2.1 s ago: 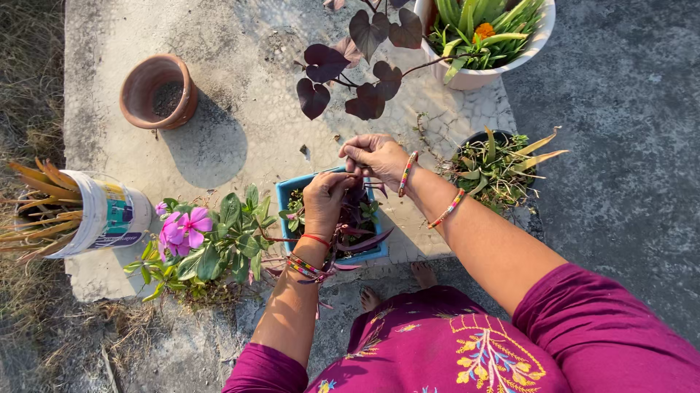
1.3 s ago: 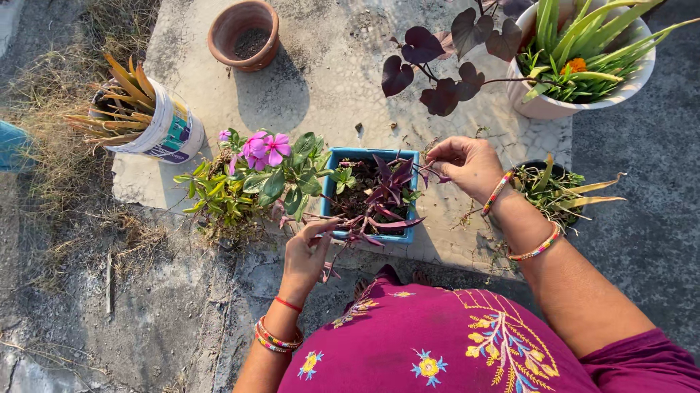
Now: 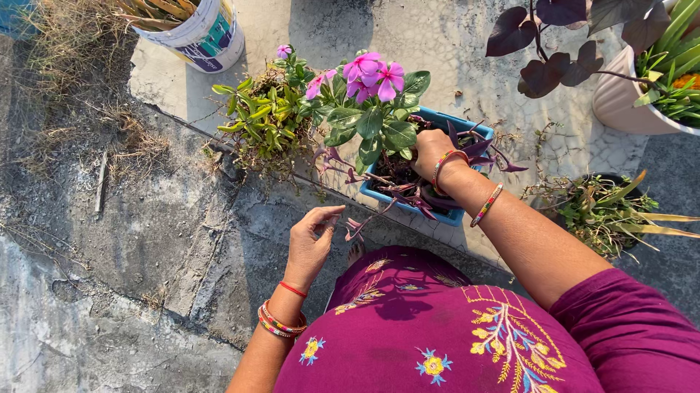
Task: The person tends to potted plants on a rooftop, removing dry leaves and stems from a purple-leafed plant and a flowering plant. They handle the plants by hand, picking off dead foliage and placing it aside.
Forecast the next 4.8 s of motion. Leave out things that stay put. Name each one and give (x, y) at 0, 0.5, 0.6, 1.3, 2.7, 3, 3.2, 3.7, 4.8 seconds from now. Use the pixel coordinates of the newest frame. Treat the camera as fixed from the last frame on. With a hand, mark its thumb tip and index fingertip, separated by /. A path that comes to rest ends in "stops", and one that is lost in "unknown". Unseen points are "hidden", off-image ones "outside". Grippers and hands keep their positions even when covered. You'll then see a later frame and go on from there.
left hand: (335, 221)/(342, 208) (336, 219)/(343, 207) (336, 219)/(343, 207) (325, 222)/(342, 207) (324, 210)/(319, 188) (287, 182)/(263, 165) (301, 178)/(301, 169) (310, 158)/(304, 152) (253, 213)/(258, 226)
right hand: (416, 157)/(412, 150) (409, 160)/(417, 150) (409, 163)/(415, 152) (416, 155)/(414, 147) (545, 144)/(534, 157) (586, 140)/(558, 157) (596, 140)/(573, 145) unknown

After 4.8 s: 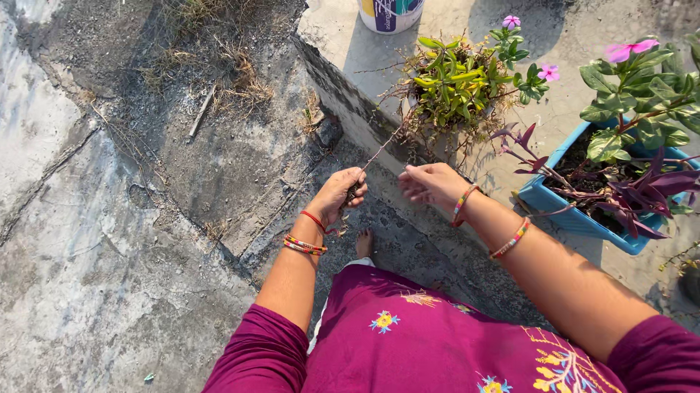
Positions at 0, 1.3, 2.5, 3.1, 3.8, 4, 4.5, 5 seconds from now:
left hand: (359, 167)/(359, 181) (409, 138)/(415, 137) (397, 138)/(400, 125) (431, 145)/(434, 138) (409, 146)/(413, 144) (378, 144)/(376, 138) (400, 124)/(403, 113) (391, 143)/(393, 141)
right hand: (408, 166)/(400, 178) (428, 176)/(420, 162) (453, 145)/(452, 139) (446, 144)/(442, 130) (439, 146)/(437, 140) (441, 146)/(438, 141) (435, 154)/(439, 148) (436, 159)/(440, 152)

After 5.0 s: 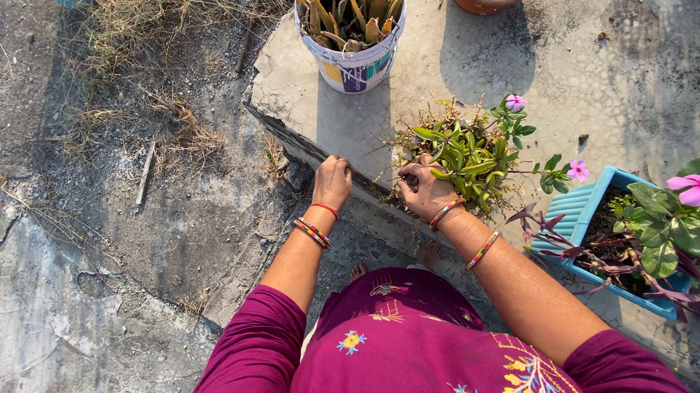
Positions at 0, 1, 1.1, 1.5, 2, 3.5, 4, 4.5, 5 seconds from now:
left hand: (348, 169)/(349, 166) (347, 163)/(349, 153) (345, 158)/(346, 146) (415, 123)/(404, 127) (441, 152)/(446, 147) (424, 144)/(429, 140) (421, 140)/(425, 138) stops
right hand: (398, 183)/(401, 175) (391, 202)/(391, 192) (391, 203)/(389, 192) (481, 123)/(480, 116) (485, 131)/(477, 120) (439, 154)/(444, 143) (445, 156)/(446, 139) (486, 136)/(488, 113) (451, 174)/(449, 170)

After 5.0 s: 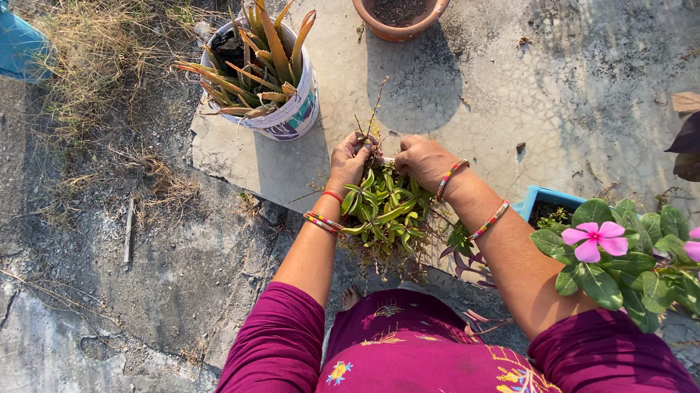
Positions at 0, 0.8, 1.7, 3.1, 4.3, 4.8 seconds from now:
left hand: (371, 142)/(374, 140) (370, 141)/(373, 139) (360, 134)/(364, 134) (333, 171)/(339, 157) (362, 188)/(369, 179) (403, 198)/(410, 193)
right hand: (404, 174)/(402, 170) (402, 175)/(404, 170) (432, 162)/(426, 154) (505, 91)/(504, 77) (493, 166)/(494, 163) (454, 176)/(460, 168)

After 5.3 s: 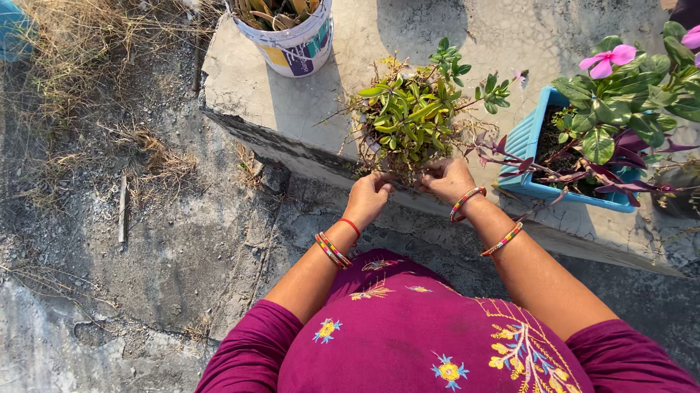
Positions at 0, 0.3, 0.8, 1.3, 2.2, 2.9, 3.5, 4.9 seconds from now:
left hand: (386, 185)/(389, 177) (390, 186)/(394, 184) (338, 183)/(340, 179) (378, 176)/(385, 168) (367, 175)/(375, 165) (365, 181)/(368, 173) (386, 199)/(394, 189) (403, 112)/(413, 120)
right hand: (421, 176)/(419, 173) (479, 154)/(476, 141) (441, 150)/(437, 144) (450, 128)/(459, 121) (469, 83)/(490, 42) (398, 143)/(392, 140) (478, 51)/(486, 30) (458, 191)/(459, 182)

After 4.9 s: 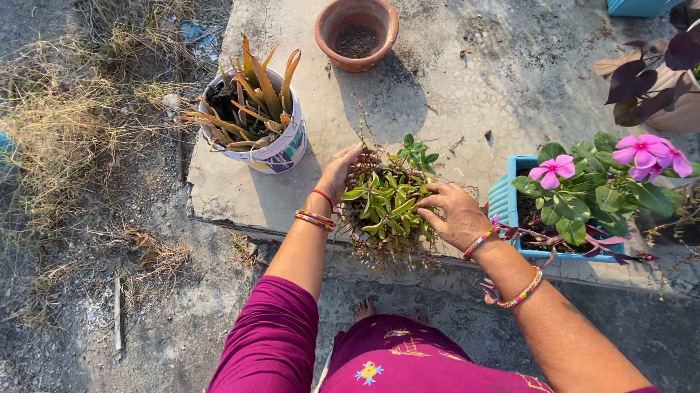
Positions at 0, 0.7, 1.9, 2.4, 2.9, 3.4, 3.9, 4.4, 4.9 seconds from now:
white paint bucket with aloe plant: (258, 123) (258, 123) (258, 123) (258, 123) (279, 124) (285, 125) (282, 124) (277, 129) (281, 133)
left hand: (359, 146)/(371, 151) (353, 166)/(358, 158) (342, 188)/(339, 180) (254, 159)/(228, 154) (257, 153)/(246, 154) (281, 166)/(274, 167) (268, 132)/(255, 112) (247, 101)/(248, 95) (242, 156)/(243, 135)
right hand: (420, 213)/(419, 203) (362, 142)/(362, 139) (447, 131)/(446, 120) (453, 166)/(447, 160) (449, 188)/(442, 184) (445, 191)/(438, 185) (448, 202)/(442, 197) (455, 204)/(448, 199) (453, 207)/(446, 201)

